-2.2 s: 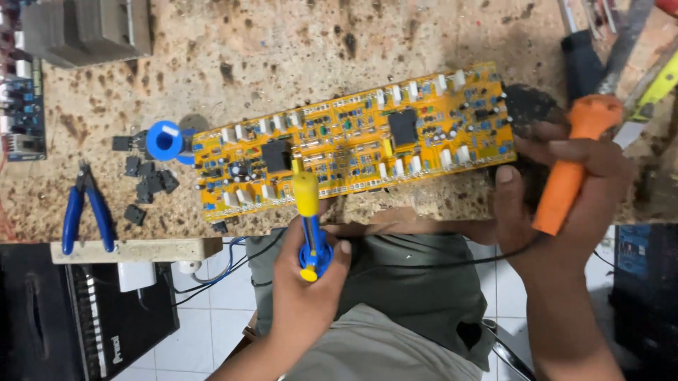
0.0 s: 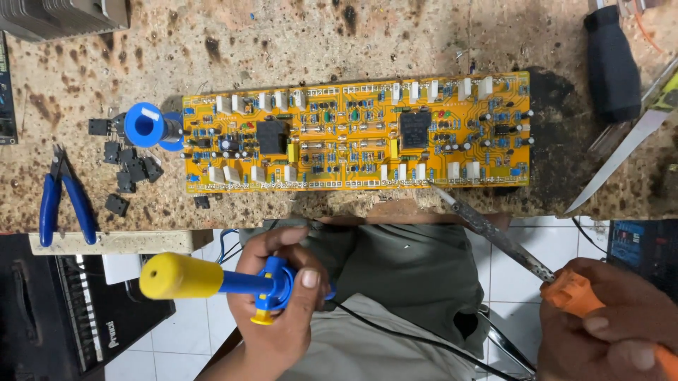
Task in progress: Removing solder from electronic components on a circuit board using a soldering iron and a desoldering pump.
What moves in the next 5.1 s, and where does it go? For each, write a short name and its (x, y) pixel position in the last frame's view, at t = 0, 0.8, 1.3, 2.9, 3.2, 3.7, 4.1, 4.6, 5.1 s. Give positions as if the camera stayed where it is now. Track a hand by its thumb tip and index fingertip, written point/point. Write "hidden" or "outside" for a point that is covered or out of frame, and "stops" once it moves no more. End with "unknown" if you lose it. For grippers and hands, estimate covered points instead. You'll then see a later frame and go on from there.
orange-handled soldering iron: (567, 289) (569, 284) (585, 250) (675, 273) (493, 349) (392, 355) (535, 305) (526, 294) (553, 288)
blue and yellow desoldering pump: (270, 286) (269, 286) (209, 329) (357, 324) (367, 347) (329, 340) (365, 295) (360, 255) (370, 236)
left hand: (312, 268)/(299, 236) (306, 277)/(292, 237) outside/(197, 299) (373, 344)/(363, 308) (358, 380)/(372, 326) (395, 339)/(385, 337) (385, 306)/(382, 284) (398, 249)/(390, 220) (406, 230)/(394, 224)
right hand: (583, 308)/(553, 300) (562, 349)/(617, 371) (618, 294)/(640, 298) (664, 339)/(638, 321) outside outside (550, 318)/(519, 318) (551, 311)/(566, 310) (588, 327)/(582, 313)

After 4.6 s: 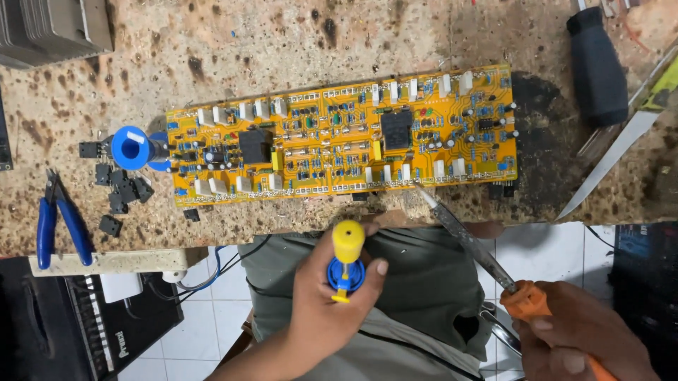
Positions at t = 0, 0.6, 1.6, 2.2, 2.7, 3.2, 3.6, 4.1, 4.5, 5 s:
orange-handled soldering iron: (523, 300) (555, 289) (577, 239) (572, 244) (566, 243) (671, 266) (472, 343) (376, 355) (526, 230) (673, 335)
blue and yellow desoldering pump: (345, 271) (355, 251) outside (300, 358) (299, 343) (249, 378) (367, 353) (313, 343) (338, 300) (391, 144)
left hand: (384, 263)/(375, 233) (391, 244)/(379, 238) outside outside/(280, 351) (344, 353)/(294, 330) outside/(287, 341) outside/(374, 331) (393, 333)/(381, 333) (353, 307)/(346, 284) (388, 191)/(399, 114)
right hand: (549, 317)/(564, 316) (592, 329)/(586, 315) (656, 253)/(609, 249) (644, 254)/(603, 257) (639, 264)/(601, 261) (647, 308)/(618, 283) outside outside (495, 286)/(506, 269) (600, 361)/(648, 360)

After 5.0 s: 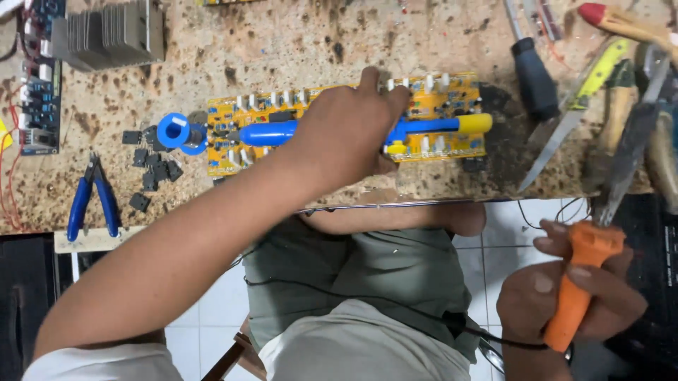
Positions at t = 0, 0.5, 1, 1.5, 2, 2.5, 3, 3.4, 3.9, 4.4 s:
long yellow circuit board: (344, 127) (331, 35) (105, 69) (285, 141) (333, 124) (372, 150) (370, 140) (370, 142) (374, 144) (368, 131)
orange-handled soldering iron: (595, 239) (562, 270) (436, 210) (490, 203) (493, 87) (471, 185) (476, 159) (487, 264) (450, 294) (516, 311)
blue and yellow desoldering pump: (387, 130) (288, 33) (24, 265) (227, 197) (257, 197) (83, 319) (213, 226) (174, 258) (205, 250) (197, 236)
left hand: (384, 171)/(393, 106) (324, 111)/(297, 22) (185, 300)/(129, 161) (270, 175)/(283, 184) (271, 174)/(286, 165) (104, 284)/(108, 297) (232, 207)/(218, 206) (199, 231)/(182, 242) (224, 228)/(216, 223) (220, 208)/(209, 201)
right hand: (550, 269)/(583, 264) (526, 307)/(550, 300) (322, 260)/(393, 265) (411, 211)/(454, 249) (437, 134)/(461, 133) (453, 215)/(438, 175) (438, 175)/(450, 191) (478, 289)/(452, 244) (435, 290)/(415, 274) (490, 302)/(474, 280)

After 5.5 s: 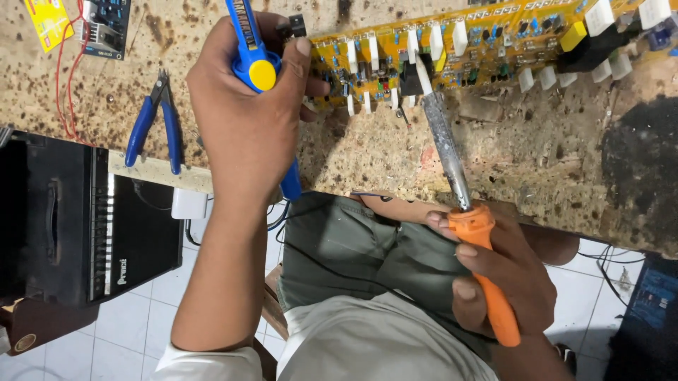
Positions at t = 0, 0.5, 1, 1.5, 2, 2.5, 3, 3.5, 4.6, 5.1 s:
long yellow circuit board: (498, 51) (500, 113) (495, 140) (494, 142) (494, 141) (492, 141) (492, 141) (495, 136) stops
orange-handled soldering iron: (470, 223) (535, 331) (525, 341) (521, 340) (503, 319) (490, 321) (491, 328) (489, 317) (496, 303) (492, 300)
blue and yellow desoldering pump: (257, 69) (274, 180) (307, 246) (302, 254) (295, 229) (300, 225) (302, 224) (292, 212) (217, 173) (234, 168)
left hand: (301, 39)/(286, 43) (315, 169)/(310, 161) (329, 233)/(327, 229) (327, 237)/(330, 233) (320, 209)/(312, 205) (319, 206)/(317, 200) (321, 204)/(320, 198) (328, 197)/(312, 188) (163, 274)/(195, 110) (194, 272)/(212, 113)
right hand: (470, 284)/(467, 255) (502, 295)/(496, 319) (527, 370)/(502, 333) (526, 368)/(500, 329) (517, 347)/(515, 340) (498, 366)/(489, 346) (488, 359)/(493, 346) (485, 348)/(487, 333) (510, 337)/(502, 337) (516, 331)/(499, 336)

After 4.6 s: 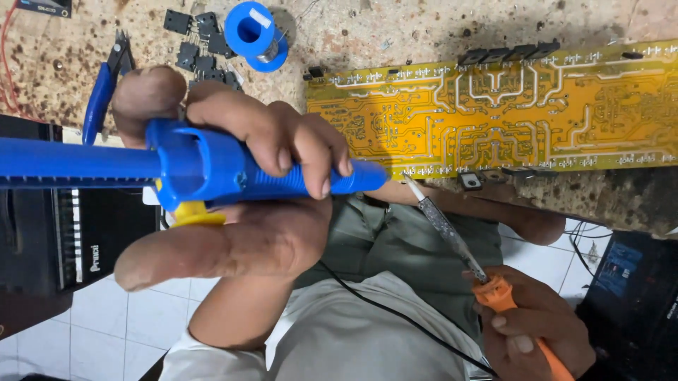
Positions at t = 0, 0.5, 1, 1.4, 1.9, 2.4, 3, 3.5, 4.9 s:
orange-handled soldering iron: (493, 292) (491, 291) (514, 308) outside (588, 310) (429, 357) (563, 302) (590, 340) (505, 305)
blue and yellow desoldering pump: (196, 167) (217, 160) (160, 182) (337, 283) (380, 323) (352, 334) (397, 309) (331, 255) (302, 203)
left hand: (134, 293)/(164, 88) (173, 285)/(186, 92) (80, 299)/(145, 115) (365, 304)/(367, 233) (366, 346)/(373, 312) (414, 338)/(401, 344) (390, 303)/(393, 303) (362, 244)/(340, 224) (334, 185)/(308, 148)
right hand: (507, 327)/(497, 325) (516, 323)/(497, 327) (522, 355)/(516, 341) outside/(655, 327) (599, 367)/(550, 326) outside/(403, 349) (555, 334)/(526, 268) (575, 378)/(545, 333) (502, 329)/(484, 311)

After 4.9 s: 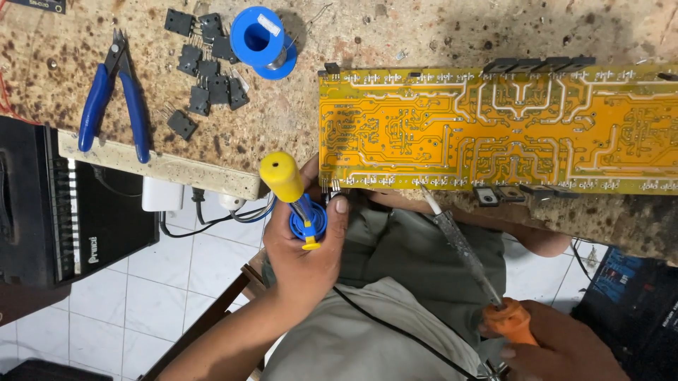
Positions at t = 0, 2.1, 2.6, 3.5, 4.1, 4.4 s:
orange-handled soldering iron: (507, 319) hidden (655, 313) (556, 344) (552, 368) (531, 359)
blue and yellow desoldering pump: (306, 218) (105, 275) (375, 337) (404, 331) (357, 277) (338, 276)

